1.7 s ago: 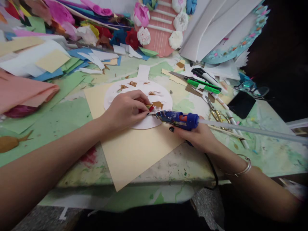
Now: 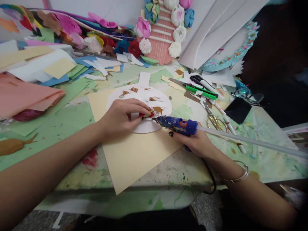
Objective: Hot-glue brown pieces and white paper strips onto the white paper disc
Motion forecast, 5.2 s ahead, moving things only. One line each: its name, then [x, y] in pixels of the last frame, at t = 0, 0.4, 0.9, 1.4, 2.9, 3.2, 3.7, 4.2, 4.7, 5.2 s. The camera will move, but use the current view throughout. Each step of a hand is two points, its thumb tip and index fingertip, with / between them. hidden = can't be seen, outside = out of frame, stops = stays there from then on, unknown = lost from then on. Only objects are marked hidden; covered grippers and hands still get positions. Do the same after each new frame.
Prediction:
blue hot glue gun: [179, 125] [175, 125] [175, 125] [176, 126] [170, 128] [169, 125] [175, 124] [179, 125] [178, 125] [177, 125]
left hand: [148, 114]/[159, 116] [150, 111]/[158, 109] [152, 110]/[157, 111] [153, 112]/[157, 116] [151, 114]/[155, 117] [150, 113]/[155, 115] [148, 114]/[155, 116] [151, 118]/[158, 119] [152, 112]/[154, 115] [154, 111]/[156, 115]
right hand: [177, 131]/[179, 133] [174, 132]/[176, 133] [174, 132]/[175, 132] [175, 133]/[175, 132] [173, 135]/[174, 134] [171, 133]/[170, 132] [175, 131]/[180, 133] [178, 131]/[183, 135] stops

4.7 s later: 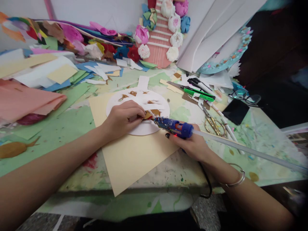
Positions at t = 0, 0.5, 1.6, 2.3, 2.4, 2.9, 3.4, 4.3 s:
blue hot glue gun: [176, 127] [174, 128] [174, 127] [165, 129] [166, 128] [202, 131] [268, 138] hidden
left hand: [150, 115]/[152, 118] [152, 114]/[154, 117] [146, 122]/[155, 120] [145, 121]/[152, 122] [145, 121]/[152, 122] [145, 121]/[153, 120] [144, 122]/[157, 121] [145, 121]/[154, 120]
right hand: [176, 133]/[181, 137] [175, 134]/[180, 136] [174, 133]/[179, 135] [171, 136]/[179, 137] [170, 136]/[178, 137] [210, 142]/[218, 138] [290, 147]/[291, 148] [210, 95]/[210, 96]

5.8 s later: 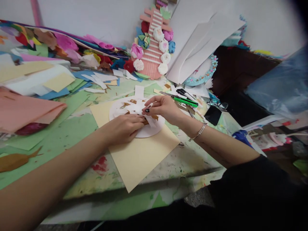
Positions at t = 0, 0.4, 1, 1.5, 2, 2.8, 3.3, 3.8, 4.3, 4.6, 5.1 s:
white paper strip: [150, 119] [149, 119] [146, 117] [145, 118] [146, 119] [146, 117] [146, 118] [147, 115] [146, 111] stops
right hand: [152, 110]/[154, 104] [154, 116]/[153, 106] [157, 120]/[149, 113] [157, 120]/[148, 115] [157, 120]/[147, 114] [158, 120]/[149, 112] [157, 120]/[148, 113] [155, 114]/[151, 106] [151, 97]/[153, 98] [149, 94]/[152, 97] [155, 98]/[147, 92]

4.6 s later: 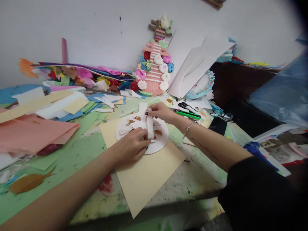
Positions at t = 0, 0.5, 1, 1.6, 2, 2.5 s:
right hand: [152, 112]/[155, 114] [158, 115]/[151, 110] [159, 116]/[152, 110] [155, 117]/[153, 111] [161, 113]/[158, 109] [157, 106]/[159, 106]

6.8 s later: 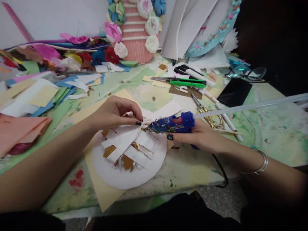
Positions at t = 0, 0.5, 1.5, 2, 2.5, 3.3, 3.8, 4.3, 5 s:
blue hot glue gun: [174, 124] [180, 120] [186, 122] hidden hidden [185, 120] [187, 118] [188, 119] [190, 121]
left hand: [147, 121]/[146, 119] [151, 122]/[150, 122] [149, 124]/[155, 129] [148, 120]/[152, 129] [144, 129]/[153, 129] [142, 142]/[155, 132] [141, 168]/[148, 131] [115, 159]/[131, 133] [118, 154]/[131, 133]
right hand: [176, 135]/[169, 129] [182, 132]/[177, 128] [185, 135]/[176, 125] unknown

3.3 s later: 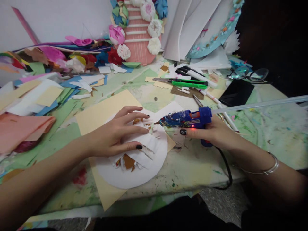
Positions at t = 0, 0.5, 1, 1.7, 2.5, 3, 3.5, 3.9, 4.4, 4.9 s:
blue hot glue gun: [188, 119] [190, 118] [190, 118] [192, 121] [191, 124] [191, 121] [186, 123] [186, 117] [188, 115] [193, 114]
white paper disc with handle: [132, 148] [133, 146] [131, 148] [131, 148] [131, 148] [133, 146] [135, 129] stops
pale yellow paper sheet: [121, 148] [121, 146] [122, 147] [122, 147] [122, 147] [118, 150] [115, 151] [119, 159] stops
white paper strip: [127, 145] [126, 145] [125, 145] [126, 147] [126, 147] [129, 142] [133, 123] stops
left hand: [145, 141]/[157, 132] [144, 167]/[151, 131] [118, 158]/[134, 131] [121, 152]/[134, 132] [118, 159]/[118, 122] [123, 184]/[99, 139] [107, 143]/[100, 120] [108, 110]/[108, 98] [172, 65]/[173, 66] [192, 67]/[191, 64]
right hand: [187, 130]/[179, 120] [190, 129]/[184, 122] [190, 130]/[186, 124] [190, 133]/[189, 123] [189, 134]/[187, 124] [191, 130]/[190, 123] [191, 133]/[190, 131] [192, 129]/[192, 129] [193, 128]/[188, 123] [199, 130]/[186, 117]

